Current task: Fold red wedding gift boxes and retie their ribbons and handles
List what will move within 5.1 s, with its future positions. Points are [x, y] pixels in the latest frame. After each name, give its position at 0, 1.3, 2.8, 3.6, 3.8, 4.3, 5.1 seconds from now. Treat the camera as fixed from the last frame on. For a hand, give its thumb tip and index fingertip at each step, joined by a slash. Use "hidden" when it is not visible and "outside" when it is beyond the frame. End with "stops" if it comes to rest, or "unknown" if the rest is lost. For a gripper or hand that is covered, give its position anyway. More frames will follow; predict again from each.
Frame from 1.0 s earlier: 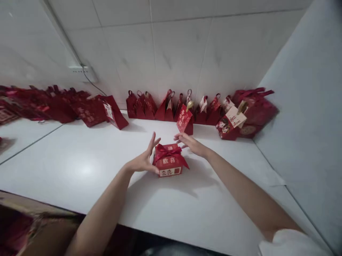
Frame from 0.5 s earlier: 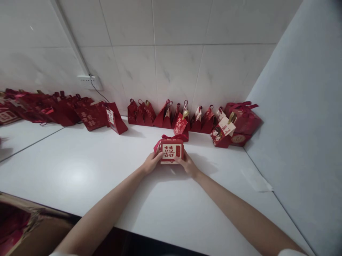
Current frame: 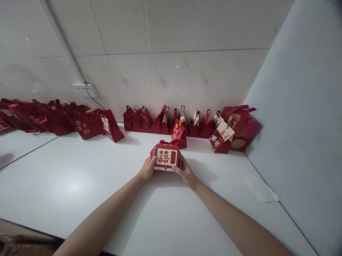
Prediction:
red gift box with bow and gold rope handles: [167, 156] [167, 158] [174, 150] [165, 152] stops
left hand: [156, 155]/[162, 155] [156, 153]/[162, 151] [162, 153]/[163, 148] [154, 152]/[174, 160] [153, 152]/[174, 161] [153, 152]/[174, 163] [153, 151]/[173, 165]
right hand: [173, 166]/[174, 151] [175, 163]/[175, 149] [176, 162]/[186, 147] [176, 163]/[177, 152] [177, 162]/[176, 153] stops

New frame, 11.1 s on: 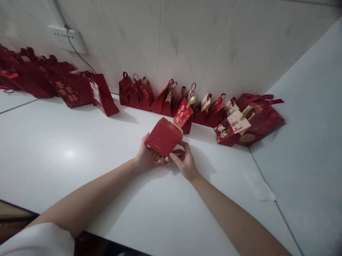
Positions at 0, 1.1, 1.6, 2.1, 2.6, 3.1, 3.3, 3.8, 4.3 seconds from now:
red gift box with bow and gold rope handles: [164, 137] [165, 151] [164, 152] [160, 139] [153, 144] [155, 142] [151, 141] [158, 149] [157, 151]
left hand: [148, 132]/[170, 149] [151, 160]/[161, 140] [142, 133]/[137, 137] [132, 124]/[129, 126] [136, 122]/[134, 121] [149, 137]/[152, 131] [140, 123]/[142, 125] [155, 137]/[157, 132] [160, 141]/[156, 142]
right hand: [171, 153]/[176, 143] [183, 144]/[187, 140] [192, 141]/[193, 145] [194, 136]/[194, 142] [194, 138]/[187, 146] [188, 142]/[180, 151] [191, 140]/[184, 151] [180, 153]/[184, 143] [171, 164]/[166, 156]

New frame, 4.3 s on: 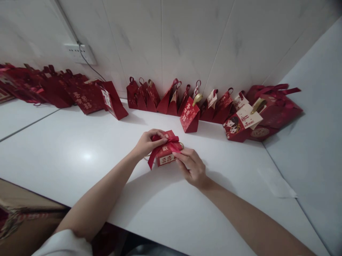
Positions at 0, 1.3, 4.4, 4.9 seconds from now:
left hand: [168, 140]/[165, 141] [151, 137]/[154, 130] unknown
right hand: [180, 161]/[174, 153] [187, 148]/[183, 152] [175, 172]/[176, 173] [173, 172]/[173, 174]

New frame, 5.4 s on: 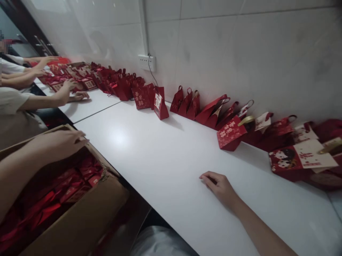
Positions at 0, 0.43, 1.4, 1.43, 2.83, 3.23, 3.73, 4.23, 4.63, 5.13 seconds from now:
red gift box with ribbon bow: hidden outside outside outside outside outside [320, 147] [245, 174] [235, 180] [231, 176]
red triangular gift box with gold lettering and gold loop: [232, 134] [232, 134] [232, 134] [232, 134] hidden [200, 117] [206, 120] [215, 123] stops
left hand: [90, 131]/[80, 133] [177, 134]/[173, 129] unknown
right hand: [203, 177]/[202, 182] [204, 175]/[203, 180] [225, 154]/[229, 145] [230, 148]/[239, 140] outside outside [313, 144]/outside [264, 171]/[258, 156] [262, 166]/[251, 155] [255, 177]/[251, 180]

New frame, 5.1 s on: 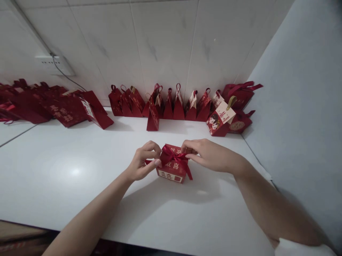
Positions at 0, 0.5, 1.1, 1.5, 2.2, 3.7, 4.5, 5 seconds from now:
red gift box with ribbon bow: [173, 164] [173, 164] [172, 172] [174, 174] [173, 175] [168, 182] [171, 169] [172, 169]
left hand: [162, 160]/[161, 166] [170, 165]/[178, 158] [173, 161]/[170, 163] [175, 166]/[173, 167] [175, 169]/[173, 169] [163, 161]/[155, 165] [160, 163]/[163, 158] [163, 162]/[166, 163]
right hand: [188, 155]/[187, 159] [184, 156]/[184, 158] [178, 164]/[181, 167] [178, 159]/[184, 165] [181, 161]/[185, 164] [169, 181]/[167, 179] [169, 217]/[155, 195] [156, 212]/[150, 193]

